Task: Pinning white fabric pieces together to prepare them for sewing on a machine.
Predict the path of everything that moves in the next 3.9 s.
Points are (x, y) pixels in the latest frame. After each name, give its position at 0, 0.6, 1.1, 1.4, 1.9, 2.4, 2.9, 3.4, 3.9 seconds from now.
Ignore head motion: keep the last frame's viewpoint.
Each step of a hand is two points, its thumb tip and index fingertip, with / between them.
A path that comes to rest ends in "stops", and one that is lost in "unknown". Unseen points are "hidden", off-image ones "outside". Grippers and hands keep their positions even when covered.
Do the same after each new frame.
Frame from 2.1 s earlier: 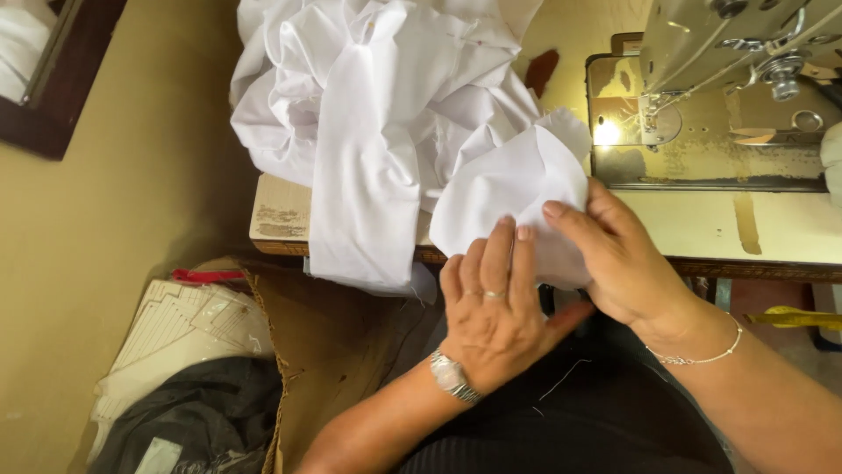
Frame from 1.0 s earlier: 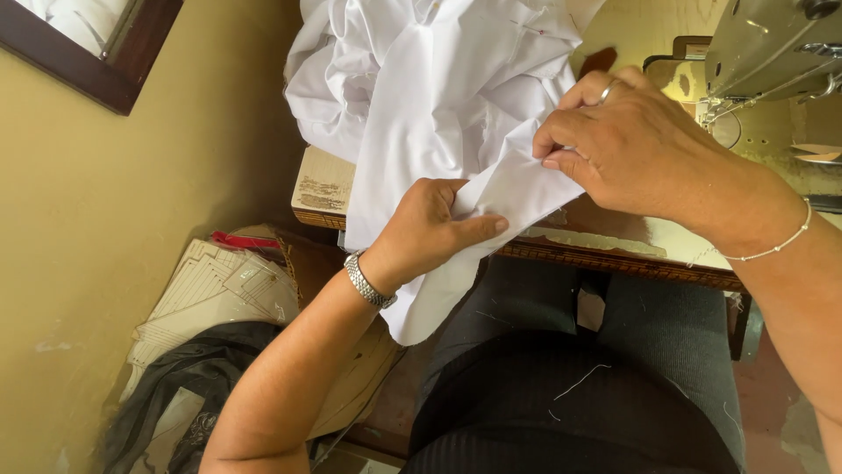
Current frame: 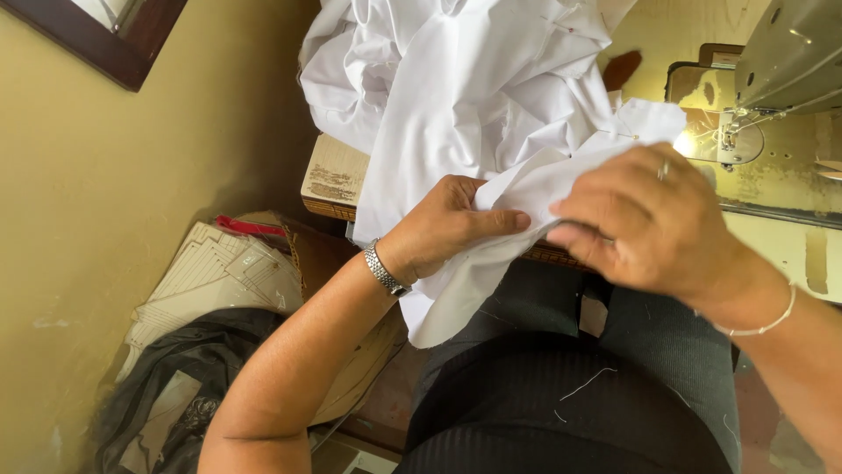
long narrow white fabric piece: (539, 198) (544, 203) (542, 214) (542, 214) (540, 217) (542, 218) (546, 215) (564, 211) (568, 211)
left hand: (528, 221)/(529, 221) (533, 218)/(492, 240) (523, 260)/(521, 241) (518, 254)/(512, 246) (530, 257)/(518, 248) (529, 257)/(503, 253) (519, 243)/(493, 236) (528, 245)/(521, 211) (534, 259)/(530, 225)
right hand: (550, 236)/(565, 200) (533, 243)/(537, 251) (532, 243)/(561, 242) (560, 232)/(549, 251) (565, 233)/(549, 254) (557, 231)/(552, 253) (563, 236)/(571, 251) (541, 264)/(545, 278) (547, 259)/(549, 267)

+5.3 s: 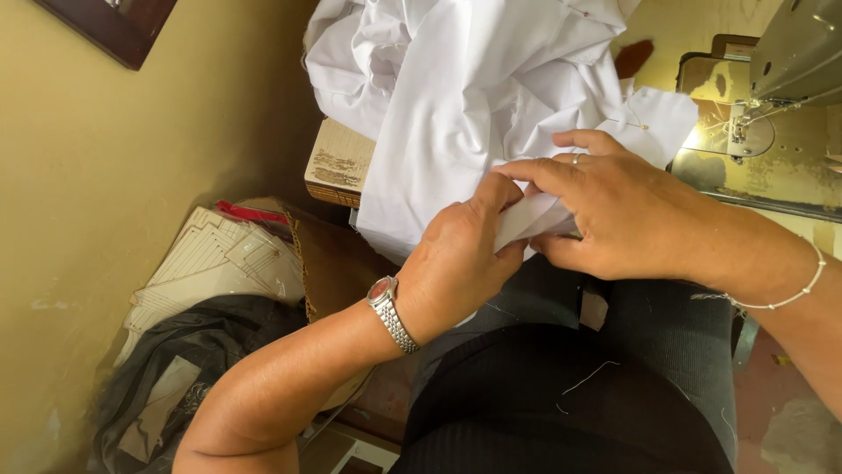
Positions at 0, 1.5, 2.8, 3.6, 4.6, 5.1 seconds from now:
long narrow white fabric piece: (533, 217) (548, 207) (561, 197) (569, 198) (567, 190) (563, 222)
left hand: (517, 248)/(521, 193) (516, 239)/(507, 207) (541, 218)/(508, 223) (546, 223)/(516, 232) (535, 218)/(501, 224) (580, 282)/(580, 260)
right hand: (549, 249)/(501, 173) (583, 208)/(576, 162) (622, 164)/(588, 153) (612, 199)/(571, 174) (625, 207)/(593, 166) (577, 256)/(575, 238)

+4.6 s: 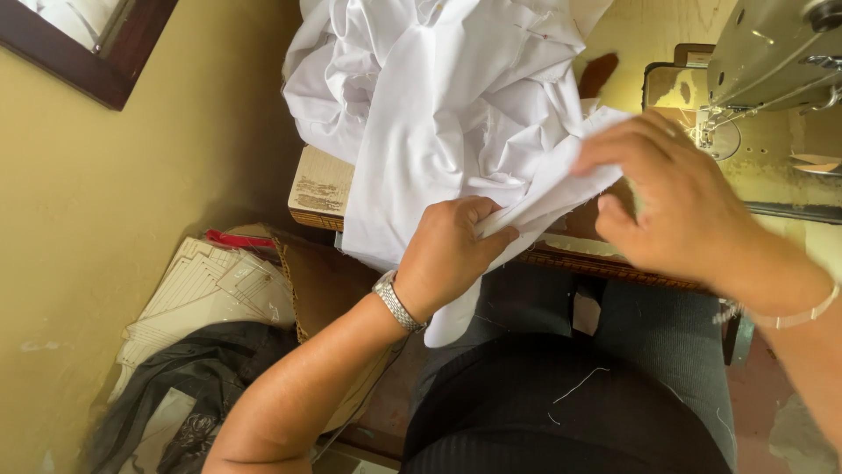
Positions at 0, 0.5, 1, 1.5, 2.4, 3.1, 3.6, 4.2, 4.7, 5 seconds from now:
long narrow white fabric piece: (539, 204) (536, 237) (607, 233) (663, 245) (616, 216) (643, 267) (636, 254) (656, 269) (664, 252) (656, 253)
left hand: (512, 233)/(478, 242) (553, 296)/(553, 274) (574, 241)/(560, 212) (647, 184)/(639, 163) (603, 183)/(598, 176) (650, 231)/(685, 219) (636, 207)/(630, 215) (556, 218)/(563, 219) (630, 236)/(601, 224) (638, 230)/(616, 213)
right hand: (596, 218)/(562, 181) (553, 268)/(552, 250) (641, 240)/(632, 204) (649, 314)/(663, 279) (623, 230)/(657, 210) (669, 274)/(665, 252) (643, 292)/(664, 259) (712, 265)/(688, 248) (709, 231)/(688, 220) (654, 227)/(654, 217)

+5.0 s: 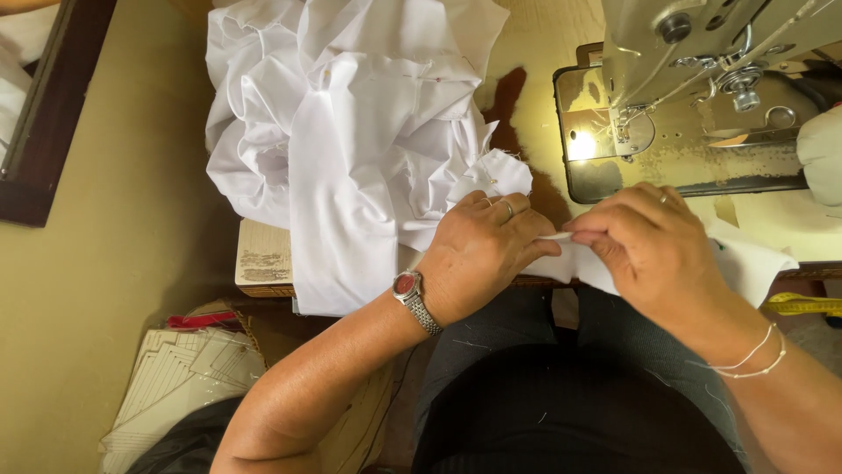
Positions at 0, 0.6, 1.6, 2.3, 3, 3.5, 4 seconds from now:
long narrow white fabric piece: (585, 261) (576, 242) (631, 243) (572, 235) (566, 236) (558, 256) (509, 277)
left hand: (562, 243)/(539, 229) (557, 225)/(546, 223) (563, 216)/(558, 214) (565, 226)/(555, 224) (556, 230)/(571, 225) (558, 239)/(568, 241) (484, 247)/(486, 242)
right hand: (580, 234)/(577, 225) (599, 222)/(601, 190) (786, 215)/(765, 238) (604, 214)/(601, 228) (597, 230)/(598, 229) (582, 243)/(584, 240) (546, 330)/(553, 325)

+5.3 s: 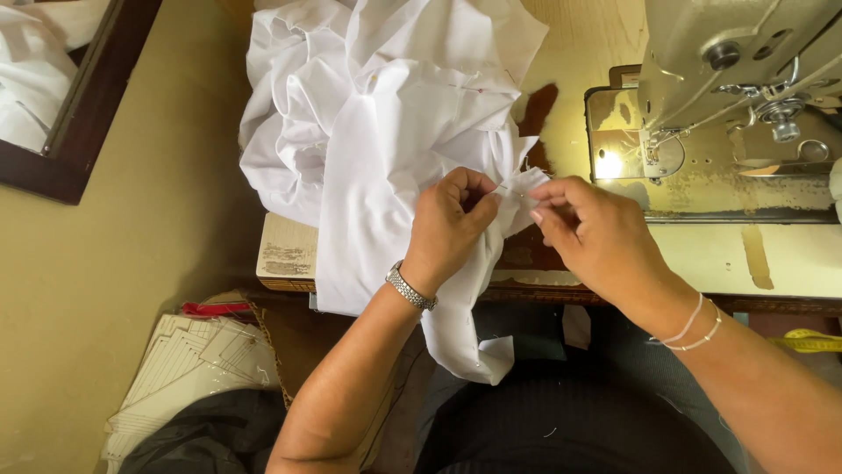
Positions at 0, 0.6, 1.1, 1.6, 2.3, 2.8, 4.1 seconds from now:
long narrow white fabric piece: (484, 257) (473, 258) (489, 272) (527, 293) (525, 260) (577, 287) (610, 301)
left hand: (493, 199)/(492, 195) (494, 194)/(495, 185) (495, 204)/(501, 190) (529, 237)/(531, 221) (502, 242)/(510, 222) (558, 286)/(559, 292) (600, 367)/(568, 326)
right hand: (541, 212)/(535, 199) (589, 212)/(585, 213) (613, 255)/(616, 242) (504, 310)/(546, 248) (579, 249)/(598, 214) (622, 249)/(652, 251) (654, 279)/(696, 259)

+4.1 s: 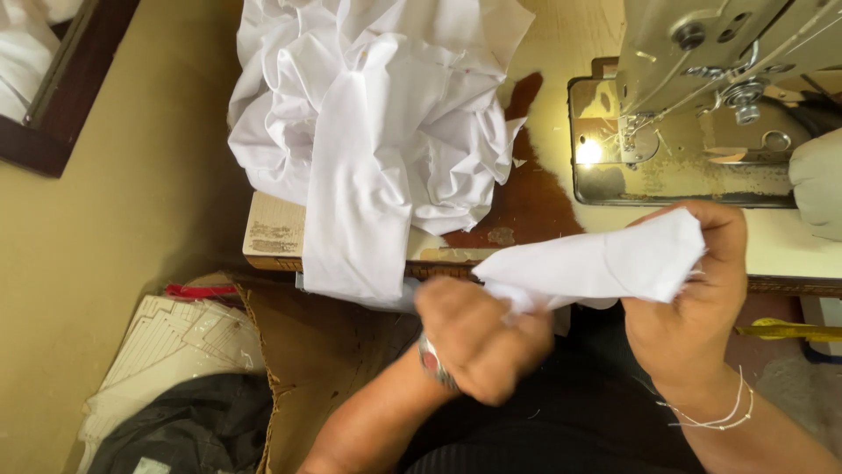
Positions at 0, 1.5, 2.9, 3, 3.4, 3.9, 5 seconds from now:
long narrow white fabric piece: (579, 267) (520, 251) (500, 246) (501, 246) (502, 244) (502, 246) (500, 251)
left hand: (566, 324)/(539, 288) (503, 211)/(497, 242) (533, 255)/(526, 269) (535, 255)/(524, 272) (539, 257)/(525, 272) (538, 258)/(522, 272) (548, 273)/(534, 263)
right hand: (621, 249)/(658, 229) (570, 278)/(591, 269) (562, 262)/(561, 260) (558, 261)/(564, 260) (559, 258)/(567, 262) (562, 260)/(565, 263) (552, 268)/(561, 264)

